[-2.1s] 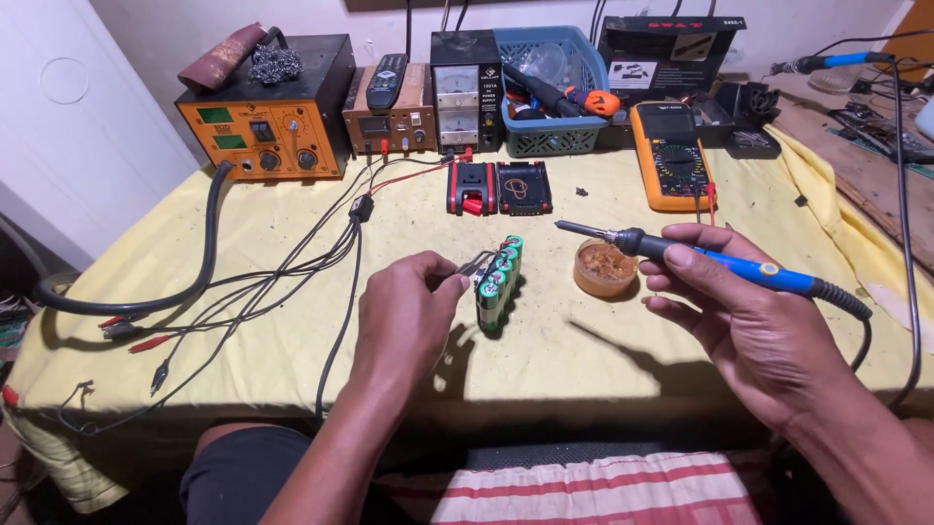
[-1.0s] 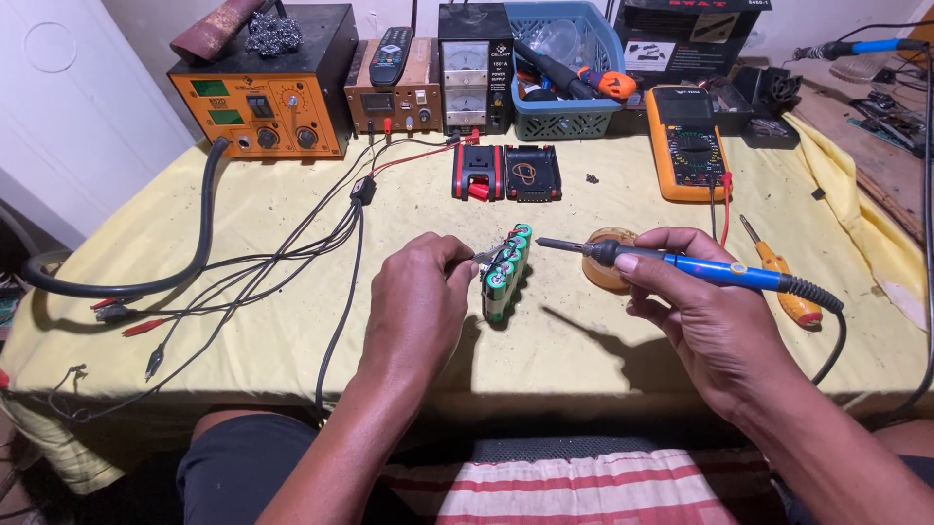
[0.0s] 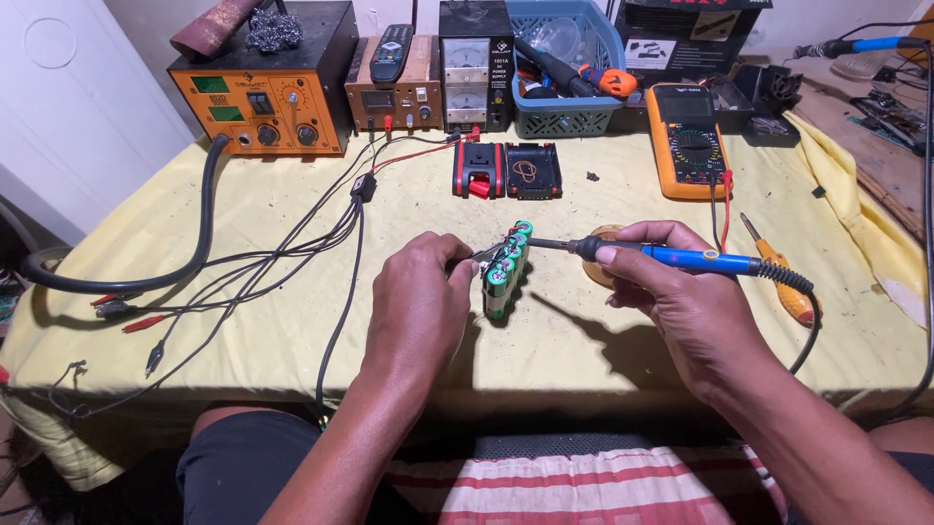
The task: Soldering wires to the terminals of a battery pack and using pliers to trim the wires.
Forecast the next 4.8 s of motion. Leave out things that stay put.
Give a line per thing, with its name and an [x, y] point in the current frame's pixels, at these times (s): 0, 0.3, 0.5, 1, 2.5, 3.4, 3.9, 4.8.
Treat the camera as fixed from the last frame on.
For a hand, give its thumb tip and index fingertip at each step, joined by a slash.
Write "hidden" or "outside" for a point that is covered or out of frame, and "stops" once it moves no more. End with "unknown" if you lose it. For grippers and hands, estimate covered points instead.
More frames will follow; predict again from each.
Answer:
blue soldering iron: [664, 257] [662, 258] [657, 258] [642, 252] [636, 241] stops
left hand: [468, 261]/[473, 268] [469, 264]/[474, 273] [471, 263]/[474, 272] [471, 268]/[474, 273] [473, 268]/[473, 277] [457, 269]/[458, 288] [453, 274]/[458, 288] [449, 274]/[457, 289]
right hand: [600, 255]/[616, 240] [598, 257]/[614, 242] [594, 255]/[608, 242] [584, 251]/[592, 244] [576, 245]/[590, 243] stops

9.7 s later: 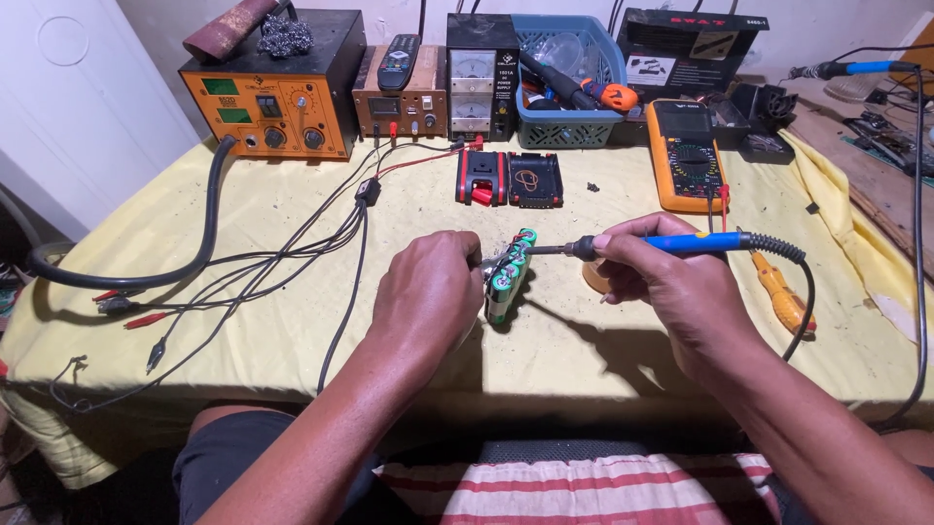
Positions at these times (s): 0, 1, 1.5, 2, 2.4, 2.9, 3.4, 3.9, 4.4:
blue soldering iron: [651, 245] [649, 252] [646, 253] [644, 254] [643, 253] [661, 247] [696, 269] [708, 282] [709, 288]
right hand: [597, 242]/[605, 244] [594, 247]/[601, 251] [595, 247]/[599, 251] [593, 248]/[598, 252] [592, 249]/[600, 253] [611, 239]/[615, 241] [643, 256]/[652, 258] [656, 264]/[660, 268] [658, 270]/[663, 270]

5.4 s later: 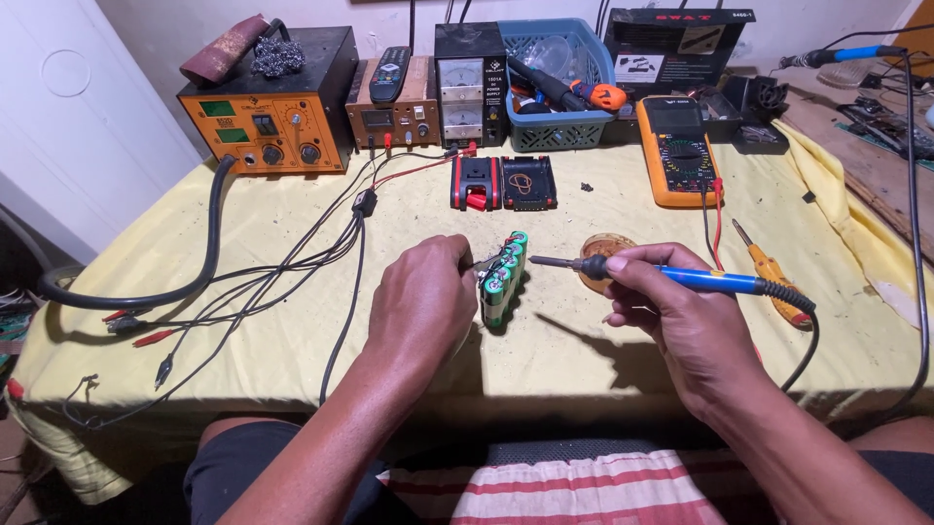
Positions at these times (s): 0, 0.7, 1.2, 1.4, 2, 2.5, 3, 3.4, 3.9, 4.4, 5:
blue soldering iron: [661, 274] [638, 265] [635, 264] [632, 265] [642, 263] [647, 262] [705, 266] [721, 267] [725, 267] [737, 278] [725, 282]
metal tweezers: [480, 264] [476, 265] [467, 258] [456, 260] [476, 265] [475, 266] [452, 253] [453, 250] [446, 258] stops
left hand: [460, 273]/[459, 284] [460, 273]/[458, 286] [454, 265]/[449, 277] [450, 267]/[447, 277] [463, 270]/[461, 286] [463, 271]/[461, 287] [445, 261]/[444, 268] [419, 258]/[444, 251] [498, 315]/[463, 260] [504, 307]/[497, 262] [500, 302]/[503, 261]
right hand: [611, 263]/[616, 264] [590, 257]/[595, 253] [587, 258]/[589, 256] [585, 258]/[591, 256] [592, 257]/[597, 252] [598, 253]/[606, 248] [659, 250]/[666, 249] [676, 250]/[681, 247] [682, 251]/[688, 249] [692, 261]/[696, 256] [682, 267]/[685, 261]

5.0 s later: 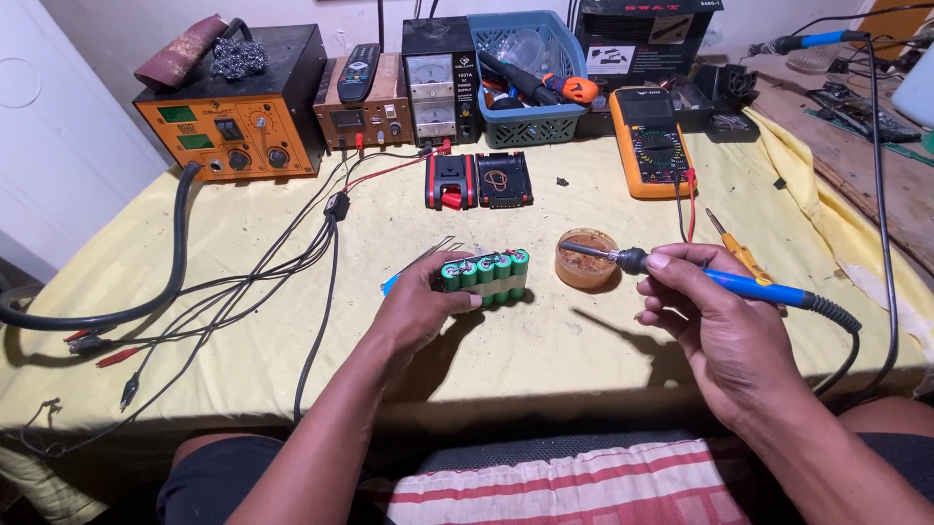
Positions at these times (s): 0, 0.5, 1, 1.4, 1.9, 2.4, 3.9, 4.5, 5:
blue soldering iron: [696, 276] [694, 276] [703, 284] [700, 309] [696, 311] [818, 118] hidden [764, 87] [764, 87]
left hand: [476, 304]/[478, 261] [477, 303]/[463, 258] [472, 294]/[453, 264] [473, 294]/[465, 274] stops
right hand: [654, 263]/[657, 255] [652, 266]/[654, 258] [655, 268]/[656, 258] [649, 282]/[649, 274] [646, 283]/[648, 273] [778, 127]/[795, 114] unknown

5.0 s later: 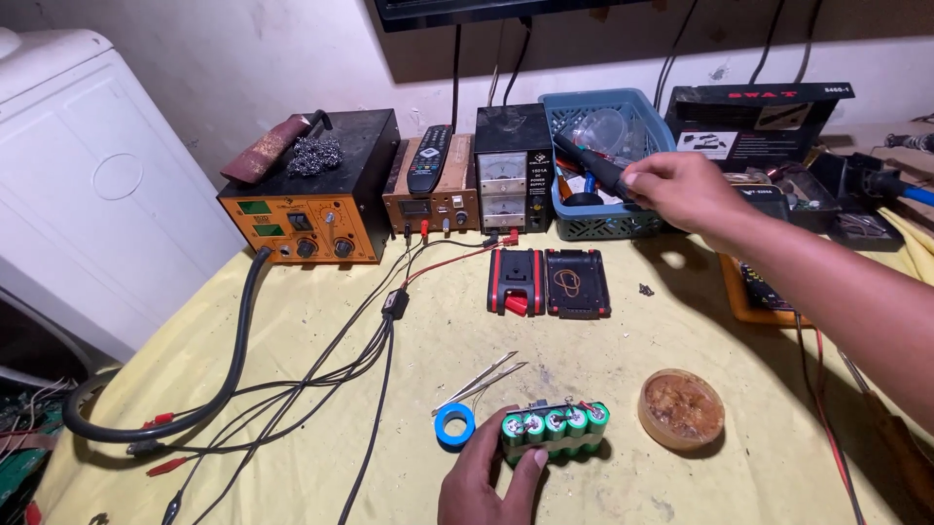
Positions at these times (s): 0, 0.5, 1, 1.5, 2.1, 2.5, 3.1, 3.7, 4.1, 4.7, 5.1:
blue-handled cutting pliers: hidden hidden [579, 159] [632, 107] [721, 418] outside [603, 517] [603, 517] [606, 514] [613, 512] [615, 509]
left hand: [539, 452]/[521, 412] [543, 447]/[523, 415] [544, 451]/[523, 415] [540, 453]/[525, 419] [547, 468]/[530, 440] [544, 467]/[528, 439] [540, 470]/[530, 423] stops
right hand: [631, 177]/[623, 181] [567, 176]/[578, 195] [590, 166]/[594, 160] [646, 133]/[636, 115] [763, 454]/[754, 434] outside/[610, 518] [607, 504]/[578, 513] [602, 502]/[576, 518] [601, 497]/[580, 514] [603, 493]/[586, 506] [604, 491]/[586, 506]

